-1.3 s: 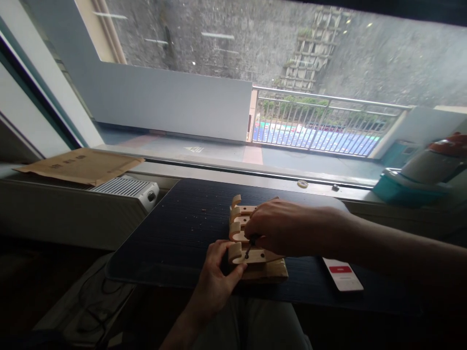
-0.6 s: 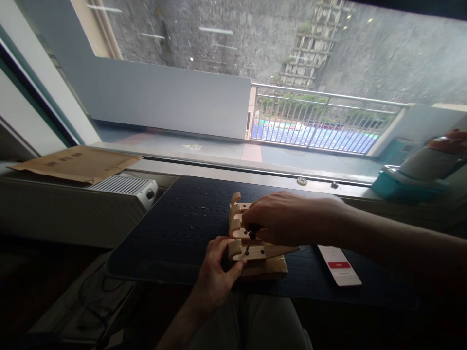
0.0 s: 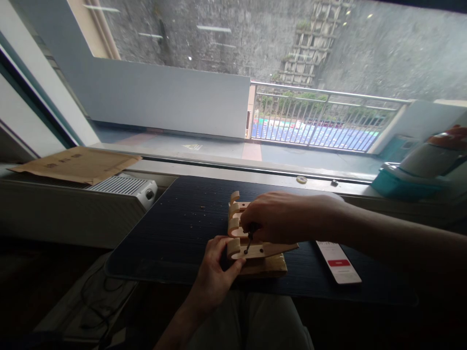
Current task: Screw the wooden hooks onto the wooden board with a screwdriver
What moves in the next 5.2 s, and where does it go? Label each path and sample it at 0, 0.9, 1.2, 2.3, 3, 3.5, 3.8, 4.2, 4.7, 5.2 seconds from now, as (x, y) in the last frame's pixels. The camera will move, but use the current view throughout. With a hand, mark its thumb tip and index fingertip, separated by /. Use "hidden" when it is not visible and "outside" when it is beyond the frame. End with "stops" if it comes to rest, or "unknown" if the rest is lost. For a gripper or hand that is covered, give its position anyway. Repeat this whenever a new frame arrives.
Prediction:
black-handled screwdriver: (251, 234) (252, 234) (255, 231) (253, 233) (254, 230) (251, 232) (248, 229) (251, 231) (255, 223) (256, 224)
right hand: (258, 238)/(257, 242) (258, 236)/(261, 240) (252, 241)/(257, 236) (258, 237)/(263, 237) (255, 242)/(259, 237) (253, 246)/(249, 240) (246, 235)/(252, 235) (252, 239)/(256, 243) (249, 232)/(258, 235) (258, 236)/(258, 239)

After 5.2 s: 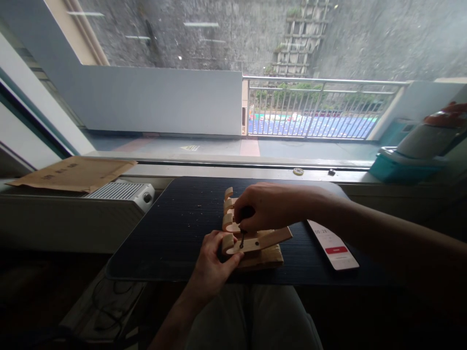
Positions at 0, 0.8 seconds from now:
right hand: (246, 229)/(248, 232) (246, 218)/(251, 222)

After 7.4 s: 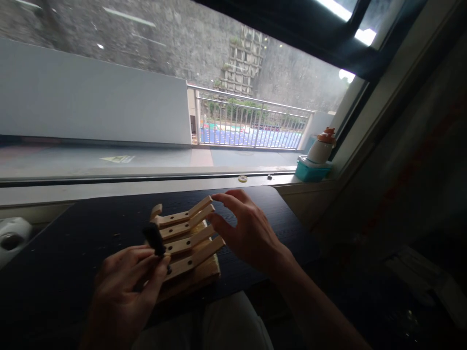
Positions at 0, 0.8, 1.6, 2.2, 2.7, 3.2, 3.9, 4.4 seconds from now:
black-handled screwdriver: (157, 243) (165, 260) (152, 260) (157, 256) (165, 255) (163, 258) (160, 269) (158, 263)
left hand: (168, 262)/(169, 259) (163, 275)/(146, 251) (167, 292)/(151, 274) (167, 293)/(147, 275) (168, 292)/(152, 274) (168, 287)/(159, 272) (168, 280)/(156, 265) (163, 283)/(154, 264)
right hand: (213, 216)/(212, 198) (138, 240)/(157, 244) (125, 252)/(162, 248) (129, 251)/(175, 241) (149, 243)/(175, 241) (150, 242)/(164, 245) (148, 246)/(159, 252) (140, 255)/(152, 260)

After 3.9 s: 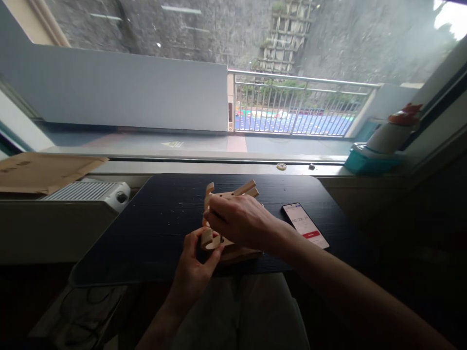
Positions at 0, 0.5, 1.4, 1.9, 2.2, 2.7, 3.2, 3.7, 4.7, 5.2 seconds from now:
black-handled screwdriver: (220, 234) (218, 228) (214, 218) (215, 226) (215, 223) (217, 221) (214, 222) (217, 222) (217, 221) (220, 214)
left hand: (220, 244)/(210, 230) (217, 246)/(209, 229) (218, 245)/(215, 233) (219, 246)/(216, 237) (220, 247)/(216, 234) (220, 247)/(217, 235) (222, 251)/(218, 240) (225, 252)/(219, 241) (224, 249)/(218, 233) (221, 249)/(217, 230)
right hand: (211, 213)/(218, 220) (206, 220)/(214, 226) (216, 223)/(220, 225) (228, 224)/(227, 231) (219, 232)/(223, 227) (224, 227)/(224, 227) (219, 231)/(225, 224) (220, 229)/(219, 221) (224, 235)/(221, 223) (221, 225)/(225, 221)

